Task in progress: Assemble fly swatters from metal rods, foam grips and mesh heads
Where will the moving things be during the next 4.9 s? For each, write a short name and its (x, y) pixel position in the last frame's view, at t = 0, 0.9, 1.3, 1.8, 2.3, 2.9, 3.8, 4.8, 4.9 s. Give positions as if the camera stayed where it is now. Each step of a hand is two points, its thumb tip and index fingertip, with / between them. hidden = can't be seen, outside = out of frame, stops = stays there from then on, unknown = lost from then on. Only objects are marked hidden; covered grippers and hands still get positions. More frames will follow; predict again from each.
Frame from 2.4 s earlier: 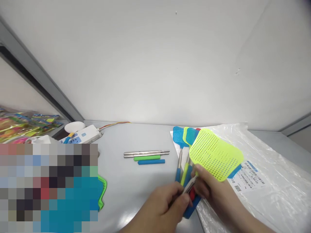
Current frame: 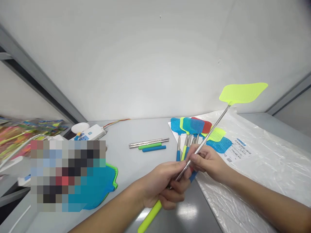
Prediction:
neon yellow telescopic fly swatter: (200, 148) (213, 138) (210, 134) (214, 133) (218, 129) (228, 122) (240, 119) (254, 127) (248, 125)
left hand: (187, 160)/(184, 179) (187, 163)/(182, 180) (182, 159)/(176, 175) (179, 160)/(175, 176) (183, 162)/(182, 179) (184, 161)/(182, 178) (179, 152)/(182, 165) (174, 147)/(177, 161) (171, 145)/(173, 158)
right hand: (192, 153)/(191, 160) (193, 153)/(198, 166) (206, 130)/(214, 142) (220, 116)/(226, 128) (191, 148)/(193, 157) (209, 127)/(216, 141) (220, 124)/(214, 140) (210, 134)/(193, 142) (229, 122)/(208, 127)

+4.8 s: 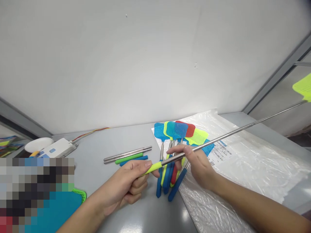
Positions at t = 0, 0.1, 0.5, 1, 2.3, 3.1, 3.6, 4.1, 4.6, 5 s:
neon yellow telescopic fly swatter: (228, 135) (223, 132) (193, 138) (188, 139) (182, 150) (181, 149) (184, 152) (186, 152) (186, 156) (186, 156)
blue mesh swatter head: (54, 212) (54, 212) (54, 212) (54, 212) (54, 212) (54, 212) (54, 212) (54, 212) (54, 212) outside
green mesh swatter head: (83, 194) (83, 194) (83, 194) (83, 194) (83, 194) (83, 194) (83, 194) (83, 194) (83, 194) (44, 229)
left hand: (152, 162)/(156, 177) (148, 159)/(152, 173) (141, 151)/(142, 165) (143, 151)/(146, 162) (163, 166)/(163, 174) (171, 177)/(177, 164) (180, 187)/(184, 172) (182, 188)/(184, 167) (120, 206)/(126, 194) outside/(96, 225)
right hand: (187, 145)/(172, 153) (205, 129)/(187, 135) (206, 126)/(188, 135) (222, 116)/(202, 120) (192, 133)/(172, 135) (199, 119)/(198, 122) (194, 126)/(194, 126) (191, 126)/(188, 127) (170, 153)/(167, 153) (142, 161)/(144, 162)

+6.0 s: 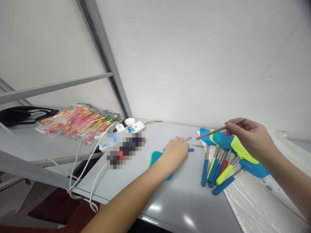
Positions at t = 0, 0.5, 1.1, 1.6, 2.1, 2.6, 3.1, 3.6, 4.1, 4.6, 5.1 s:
telescopic metal rod: (220, 129) (229, 139) (233, 141) (234, 142) (224, 150) (225, 153) (216, 137) (173, 121) (174, 120) (178, 121) (208, 151)
blue foam grip: (189, 150) (200, 150) (201, 151) (202, 152) (203, 158) (206, 160) (200, 149) (172, 134) (172, 133) (174, 134) (192, 157)
blue mesh swatter head: (159, 164) (159, 164) (159, 164) (159, 164) (159, 164) (159, 164) (159, 164) (163, 167) (167, 171) (207, 158) (241, 125)
left hand: (187, 154)/(185, 150) (198, 153)/(196, 155) (199, 153)/(200, 153) (202, 154)/(201, 157) (206, 159)/(206, 165) (209, 160)/(207, 168) (199, 146)/(200, 154) (175, 127)/(175, 137) (175, 127)/(175, 138) (179, 130)/(177, 141) (200, 157)/(191, 161)
right hand: (226, 124)/(225, 124) (244, 130)/(241, 134) (252, 131)/(246, 136) (253, 132)/(247, 137) (230, 143)/(231, 148) (231, 146)/(234, 150) (228, 149)/(223, 148) (173, 171)/(179, 168) (175, 166)/(180, 160) (215, 150)/(214, 150) (246, 131)/(251, 137)

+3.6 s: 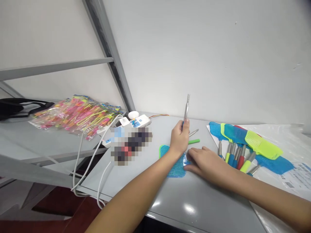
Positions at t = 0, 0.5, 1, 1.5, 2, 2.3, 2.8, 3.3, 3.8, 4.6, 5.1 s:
telescopic metal rod: (186, 113) (188, 112) (192, 114) (224, 147) (225, 148) (223, 147) (223, 147) (223, 151) (225, 155) (232, 155) (238, 158)
blue foam grip: (184, 128) (184, 127) (187, 128) (207, 153) (208, 153) (207, 152) (206, 152) hidden hidden (198, 179) (196, 176)
blue mesh swatter head: (174, 163) (179, 167) (230, 155) (265, 117) (279, 129) (281, 128) (283, 130) (280, 133) (268, 138) (286, 125) outside
left hand: (188, 119)/(187, 131) (189, 120)/(188, 132) (194, 123)/(191, 135) (216, 152)/(205, 157) (216, 154)/(206, 158) (214, 153)/(205, 157) (213, 153)/(205, 158) (217, 155)/(209, 161) (231, 156)/(226, 164) (233, 154)/(233, 167) (237, 158)/(233, 172)
right hand: (185, 167)/(191, 164) (187, 162)/(192, 155) (238, 146)/(234, 145) (270, 125)/(273, 131) (260, 139)/(268, 157) (264, 137)/(272, 156) (261, 139)/(270, 158) (258, 143)/(270, 164) (251, 147)/(263, 169) (269, 135)/(282, 154) (264, 141)/(266, 159)

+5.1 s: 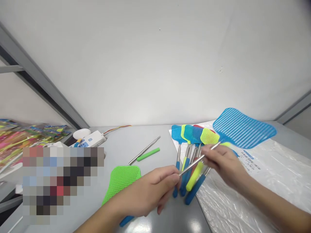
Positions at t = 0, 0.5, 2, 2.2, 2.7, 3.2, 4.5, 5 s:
telescopic metal rod: (182, 173) (192, 168) (206, 155) (209, 148) (211, 149) (210, 153) (173, 143) (166, 139)
blue foam grip: (127, 220) hidden (101, 193) hidden hidden hidden hidden hidden
blue mesh swatter head: (242, 129) (279, 122) (303, 110) (306, 96) hidden hidden outside outside
left hand: (179, 174)/(178, 192) (178, 178)/(174, 186) (172, 172)/(163, 180) (172, 170)/(165, 177) (163, 168)/(153, 177) (166, 170)/(157, 180) unknown
right hand: (203, 147)/(208, 166) (193, 158)/(200, 179) (202, 148)/(209, 166) (212, 136)/(218, 156) (211, 137)/(223, 153) (211, 139)/(220, 157) (226, 123)/(223, 140) (245, 119)/(233, 129)

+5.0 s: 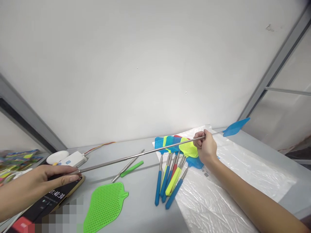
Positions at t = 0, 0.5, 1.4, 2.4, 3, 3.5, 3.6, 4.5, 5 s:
telescopic metal rod: (148, 152) (160, 156) (160, 151) (177, 169) (174, 162) (174, 160) (171, 157) (166, 159) (162, 159)
blue foam grip: hidden hidden (114, 164) (157, 179) (161, 179) (164, 178) (163, 177) (165, 174) (159, 178)
blue mesh swatter head: (236, 127) (224, 137) (214, 137) (212, 155) (194, 136) (191, 133) (185, 132) (170, 142) (165, 142)
right hand: (204, 129)/(197, 137) (191, 139)/(184, 147) (197, 133)/(187, 140) (185, 152)/(167, 161) (175, 153)/(170, 161) (174, 153)/(177, 165) (172, 154)/(175, 166) (170, 163)/(171, 171) (170, 162)/(173, 169)

